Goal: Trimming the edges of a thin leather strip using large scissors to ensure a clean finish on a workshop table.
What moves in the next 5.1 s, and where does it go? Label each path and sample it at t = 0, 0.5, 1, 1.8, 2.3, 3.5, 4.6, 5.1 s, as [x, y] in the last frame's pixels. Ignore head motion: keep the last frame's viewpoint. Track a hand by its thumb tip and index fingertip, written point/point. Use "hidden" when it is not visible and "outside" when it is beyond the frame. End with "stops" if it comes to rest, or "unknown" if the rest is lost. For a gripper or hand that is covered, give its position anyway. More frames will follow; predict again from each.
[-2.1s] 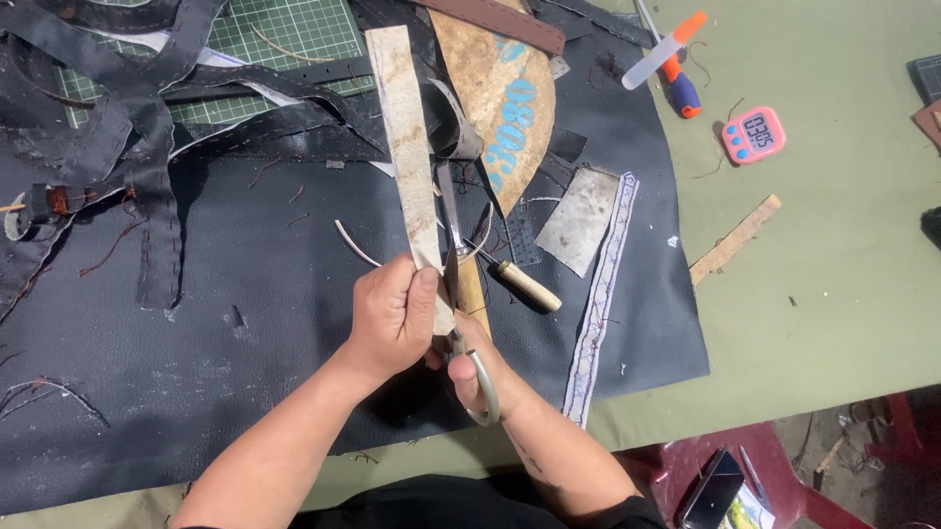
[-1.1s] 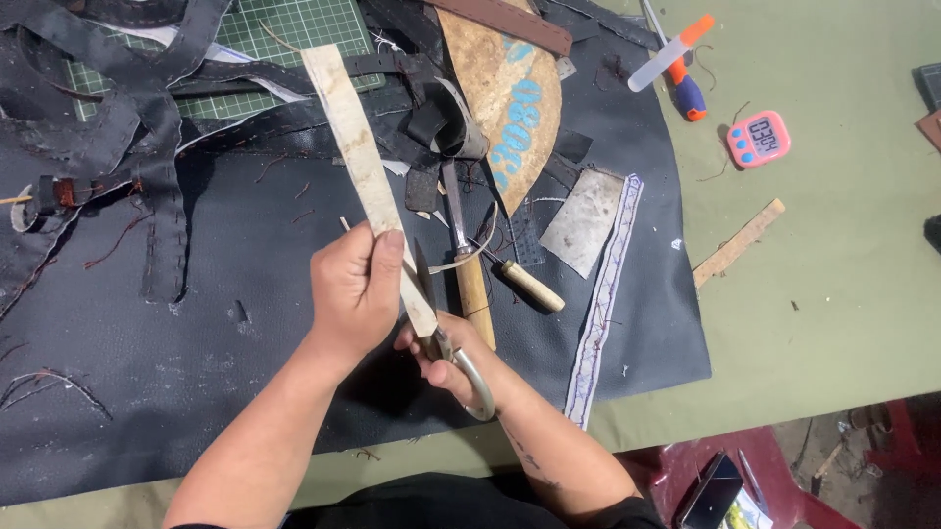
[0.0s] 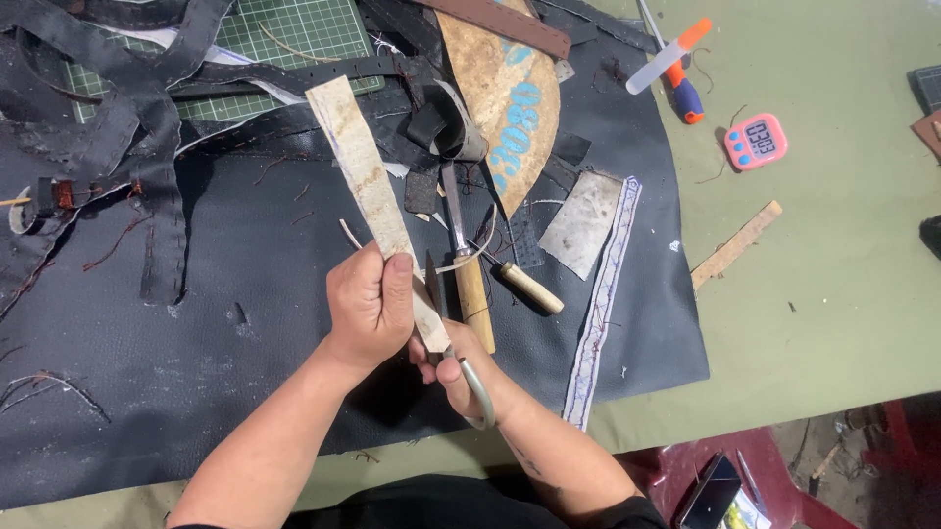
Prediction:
long off-white leather strip: [382, 213] [378, 213] [410, 221] [399, 223] [396, 219] [409, 229] [400, 217] [412, 224]
left hand: [395, 255]/[394, 293] [392, 259]/[391, 297] [419, 254]/[405, 293] [410, 259]/[404, 300] [409, 259]/[404, 300] [422, 267]/[413, 308] [409, 251]/[416, 288] [416, 248]/[420, 295]
right hand: [454, 367]/[414, 367] [445, 363]/[418, 370] [465, 386]/[420, 347] [462, 377]/[419, 365] [449, 365]/[419, 362] [452, 359]/[429, 362] [439, 414]/[411, 347] [465, 395]/[420, 352]

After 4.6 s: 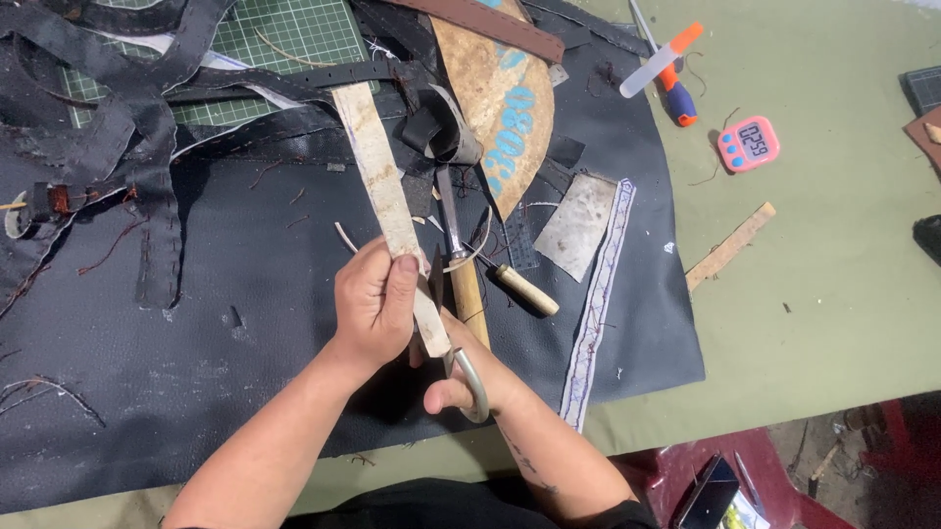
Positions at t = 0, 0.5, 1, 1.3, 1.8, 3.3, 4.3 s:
long off-white leather strip: [394, 217] [407, 224] [408, 227] [404, 225] [406, 232] [279, 100] [301, 130]
large metal scissors: [451, 348] [453, 344] [449, 337] [453, 335] [446, 335] [450, 302] [433, 323]
left hand: [403, 251]/[411, 288] [411, 248]/[415, 295] [425, 249]/[427, 287] [418, 255]/[407, 293] [407, 249]/[388, 292] [274, 196]/[317, 178] [363, 214]/[368, 222]
right hand: [434, 413]/[407, 348] [461, 394]/[416, 353] [445, 399]/[400, 324] [458, 388]/[406, 356] [445, 398]/[400, 346] [457, 356]/[408, 308] [417, 394]/[399, 319]

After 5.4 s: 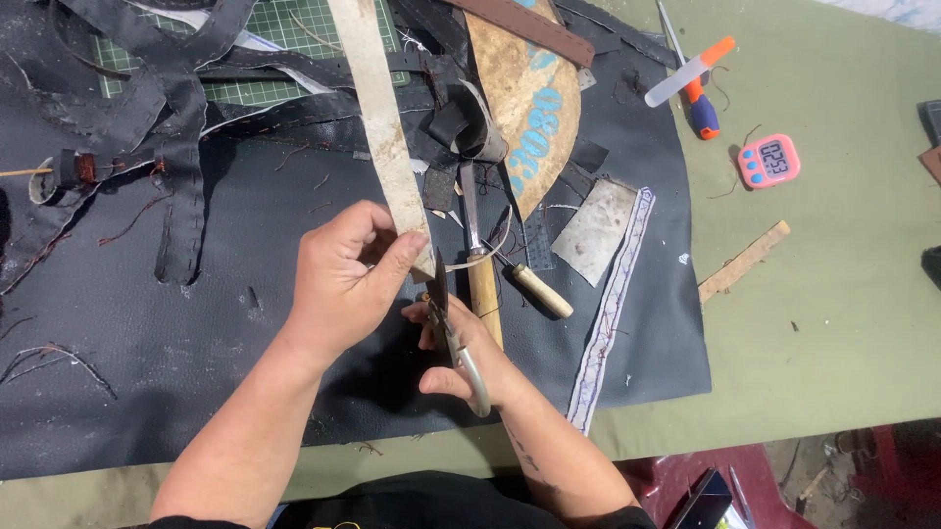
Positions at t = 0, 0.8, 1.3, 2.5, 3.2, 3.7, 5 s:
long off-white leather strip: [382, 129] [381, 129] [379, 130] [376, 128] [374, 127] [311, 139] [407, 127]
left hand: [419, 229]/[403, 244] [415, 229]/[404, 242] [415, 227]/[405, 241] [414, 226]/[399, 239] [410, 221]/[403, 233] [335, 196]/[334, 211] [413, 242]/[418, 217]
right hand: [422, 392]/[410, 314] [428, 405]/[408, 316] [427, 408]/[408, 313] [463, 384]/[419, 352] [429, 353]/[420, 346] [413, 365]/[413, 350] [405, 376]/[410, 316]

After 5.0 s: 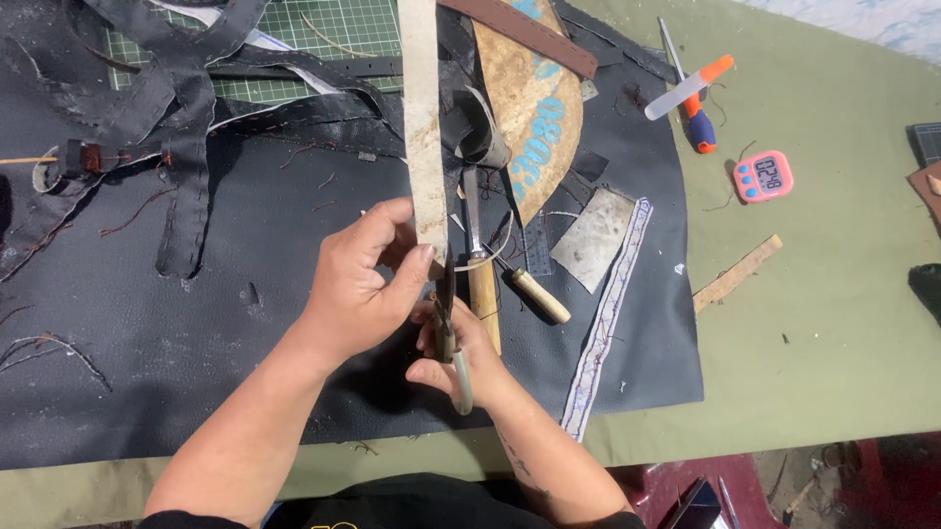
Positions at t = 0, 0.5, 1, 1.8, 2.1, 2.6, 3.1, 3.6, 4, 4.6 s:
long off-white leather strip: [423, 132] [447, 137] [447, 136] [430, 136] [409, 137] [397, 143] [390, 150] stops
large metal scissors: [448, 325] [455, 332] [459, 329] [453, 323] [443, 324] [441, 328] [443, 337] [441, 342] [441, 345] [438, 351]
left hand: [424, 244]/[430, 219] [438, 253]/[448, 222] [435, 252]/[444, 202] [436, 250]/[437, 194] [424, 242]/[422, 200] [416, 235]/[412, 225] [407, 224]/[403, 252] [410, 231]/[401, 276] [402, 226]/[392, 273] [404, 226]/[401, 270]
right hand: [409, 377]/[414, 318] [440, 419]/[409, 310] [493, 404]/[419, 343] [439, 353]/[426, 346] [412, 360]/[419, 333] [413, 374]/[414, 334] [413, 385]/[413, 341] [408, 398]/[406, 345] [416, 428]/[394, 335] [403, 415]/[391, 332]

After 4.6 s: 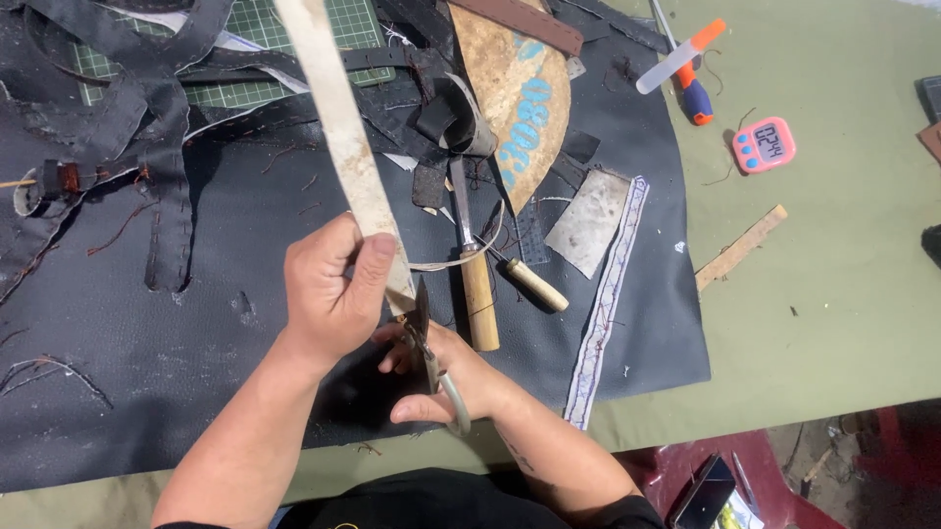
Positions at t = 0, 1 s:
long off-white leather strip: [350, 151] [380, 124]
left hand: [375, 228]/[378, 273] [394, 236]/[394, 236]
right hand: [393, 418]/[378, 334] [399, 402]/[397, 367]

